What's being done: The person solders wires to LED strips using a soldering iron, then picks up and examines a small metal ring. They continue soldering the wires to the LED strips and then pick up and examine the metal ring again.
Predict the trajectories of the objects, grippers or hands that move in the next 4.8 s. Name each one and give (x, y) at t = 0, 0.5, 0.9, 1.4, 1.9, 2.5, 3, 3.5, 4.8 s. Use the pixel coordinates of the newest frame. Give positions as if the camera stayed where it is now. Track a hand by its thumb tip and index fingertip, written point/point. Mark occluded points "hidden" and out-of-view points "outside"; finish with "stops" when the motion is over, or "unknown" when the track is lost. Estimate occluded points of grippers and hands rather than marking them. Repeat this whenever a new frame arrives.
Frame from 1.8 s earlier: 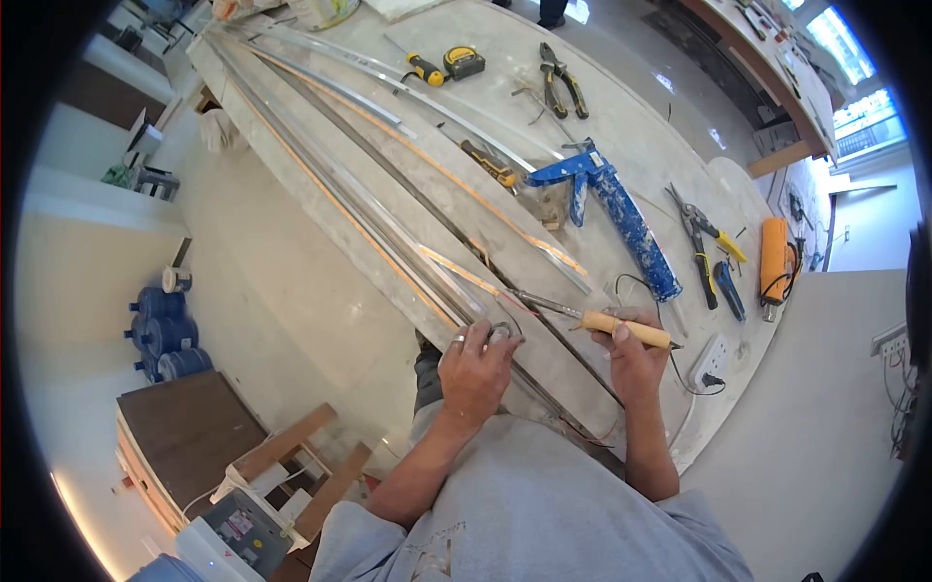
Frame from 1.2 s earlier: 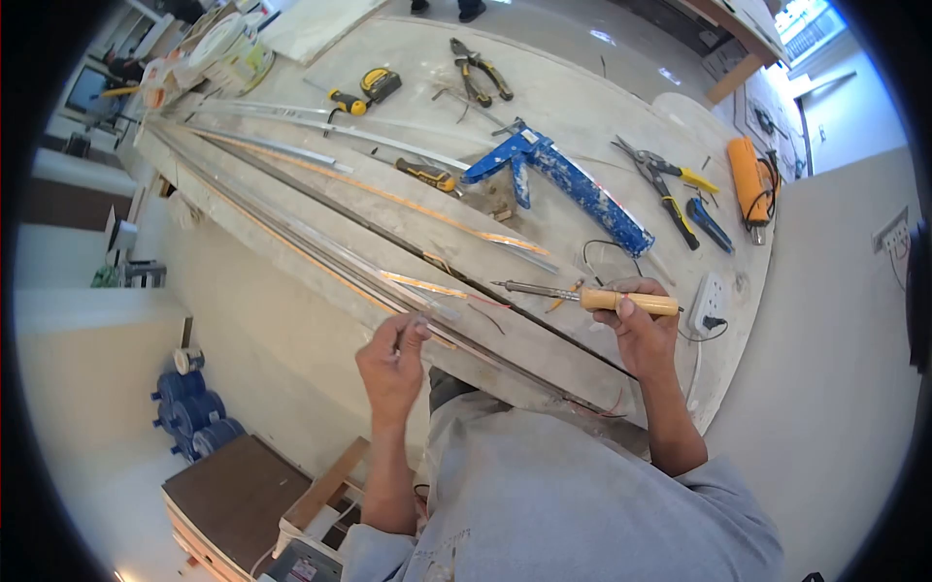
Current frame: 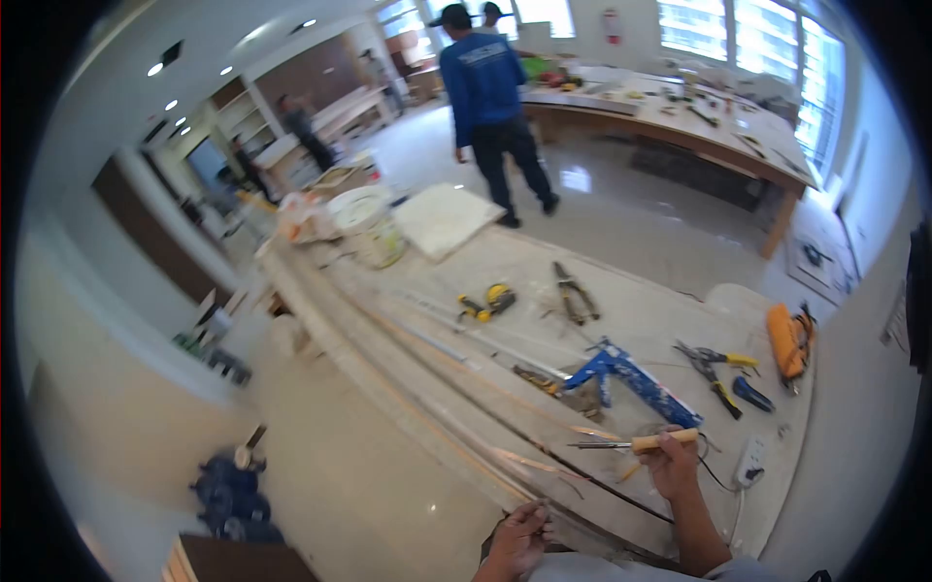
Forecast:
wooden-handled soldering iron: (641, 442) (644, 448) (629, 475) (613, 470) (605, 473) (606, 472) (606, 472) hidden (609, 471)
small ring-shaped coil of solder wire: (542, 509) (576, 503) (578, 491) stops
left hand: (538, 505)/(540, 503) (567, 494)/(576, 495) (570, 490)/(577, 492) stops
right hand: (664, 433)/(665, 425) (667, 441)/(665, 432) (646, 477)/(647, 461) (625, 475)/(628, 459) (616, 478)/(620, 463) stops

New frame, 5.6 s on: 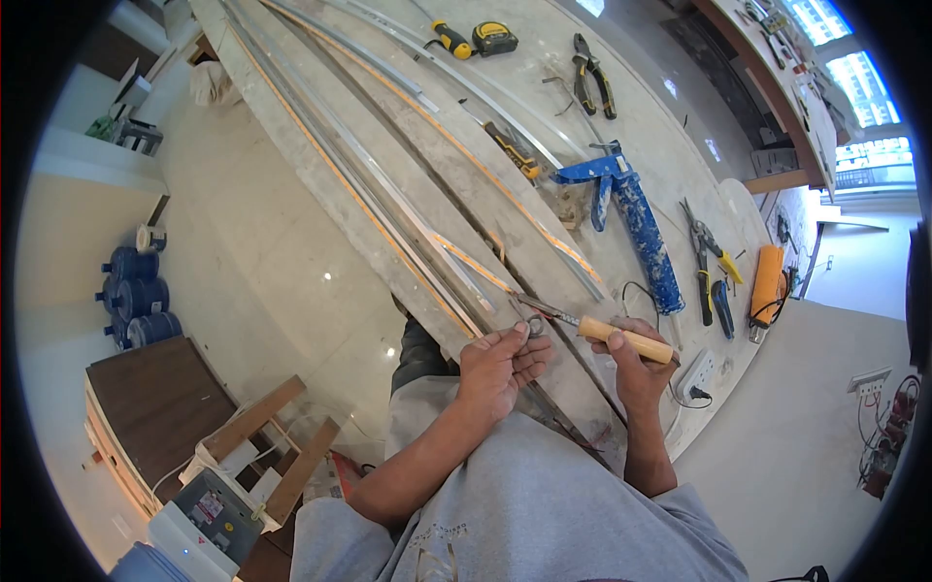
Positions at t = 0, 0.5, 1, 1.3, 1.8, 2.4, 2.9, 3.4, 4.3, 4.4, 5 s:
right hand: (613, 330)/(613, 323) (628, 321)/(619, 313) (624, 327)/(620, 317) (630, 325)/(625, 315) (619, 327)/(618, 317) (615, 331)/(612, 321) (634, 331)/(626, 318) (622, 332)/(620, 321) stops

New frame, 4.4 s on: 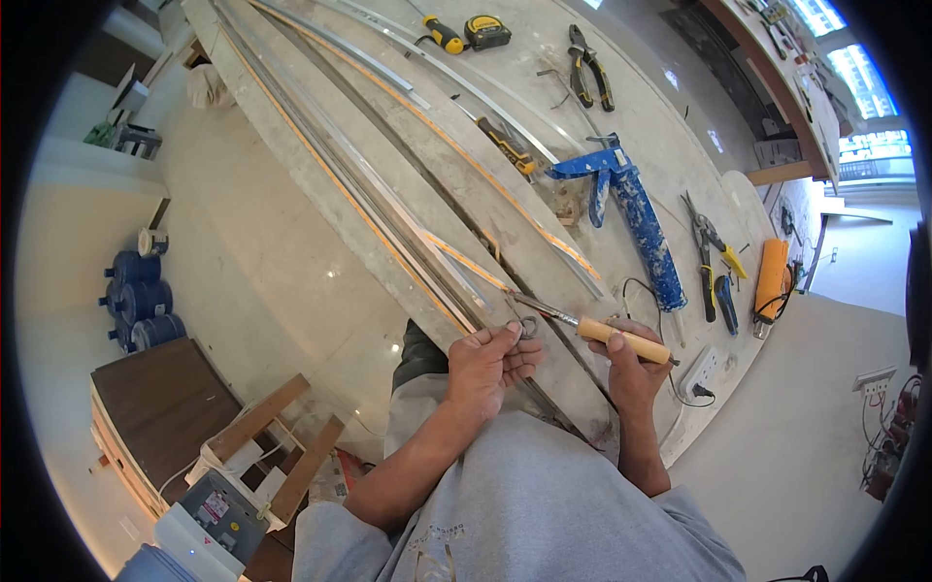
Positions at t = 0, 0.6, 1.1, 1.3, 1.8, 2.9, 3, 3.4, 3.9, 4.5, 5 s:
small ring-shaped coil of solder wire: (527, 326) (528, 326) (529, 326) (529, 326) (528, 327) (526, 326) (526, 326) (527, 326) (527, 326) (516, 366) (510, 358)
right hand: (615, 332)/(615, 321) (615, 328)/(612, 319) (615, 332)/(612, 322) (615, 332)/(613, 322) (613, 332)/(612, 322) (613, 334)/(613, 323) (612, 335)/(612, 324) (617, 335)/(614, 324) (611, 336)/(611, 324) (635, 339)/(627, 326) (620, 347)/(618, 334)

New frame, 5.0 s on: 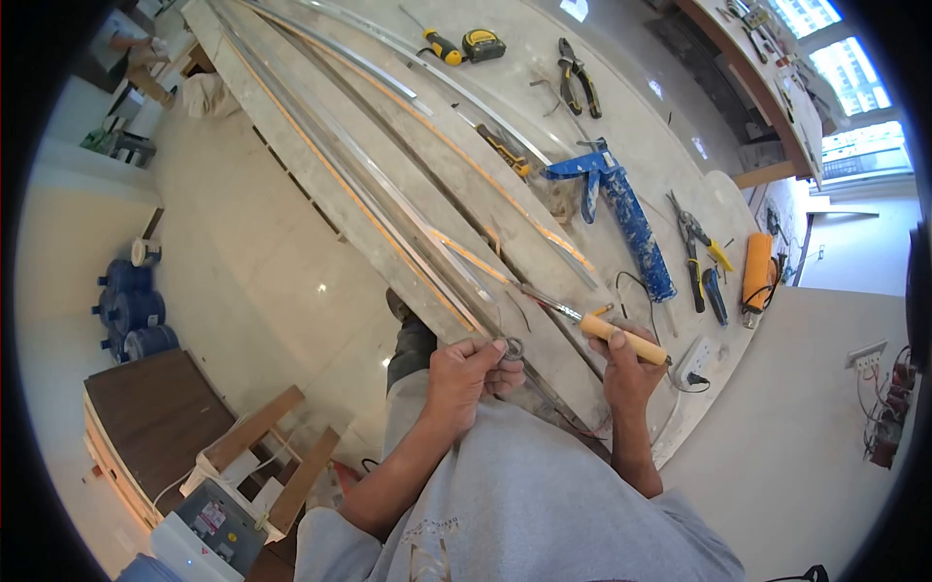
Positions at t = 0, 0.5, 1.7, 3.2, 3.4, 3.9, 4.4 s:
wooden-handled soldering iron: (594, 326) (653, 318) (659, 321) (614, 315) (603, 317) (593, 316) (589, 316)
small ring-shaped coil of solder wire: (513, 348) (482, 128) (490, 70) stops
left hand: (500, 337)/(505, 350) (487, 107)/(489, 113) (521, 346)/(538, 326) (521, 311)/(528, 314) (525, 308)/(531, 314) stops
right hand: (617, 330)/(614, 319) (680, 329)/(671, 318) (688, 337)/(677, 322) (643, 318)/(637, 306) (628, 319)/(625, 307) (615, 319)/(613, 310) (609, 321)/(610, 309)

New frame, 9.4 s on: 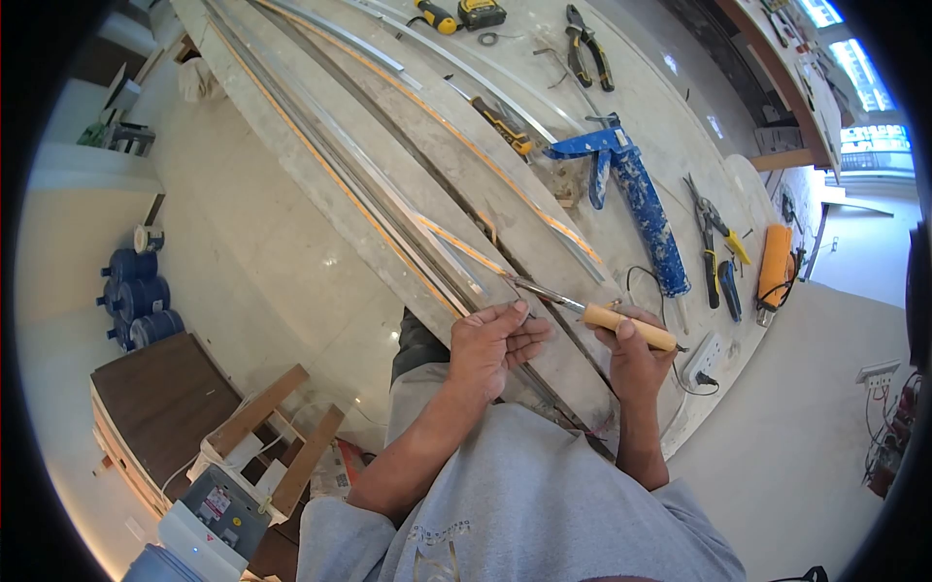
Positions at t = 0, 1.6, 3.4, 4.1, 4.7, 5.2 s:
wooden-handled soldering iron: (597, 316) (593, 314) (593, 314) (593, 315) (604, 321) (617, 311)
right hand: (625, 319)/(620, 305) (617, 320)/(616, 308) (618, 320)/(617, 308) (614, 322)/(616, 307) (621, 326)/(620, 308) (649, 318)/(645, 299)

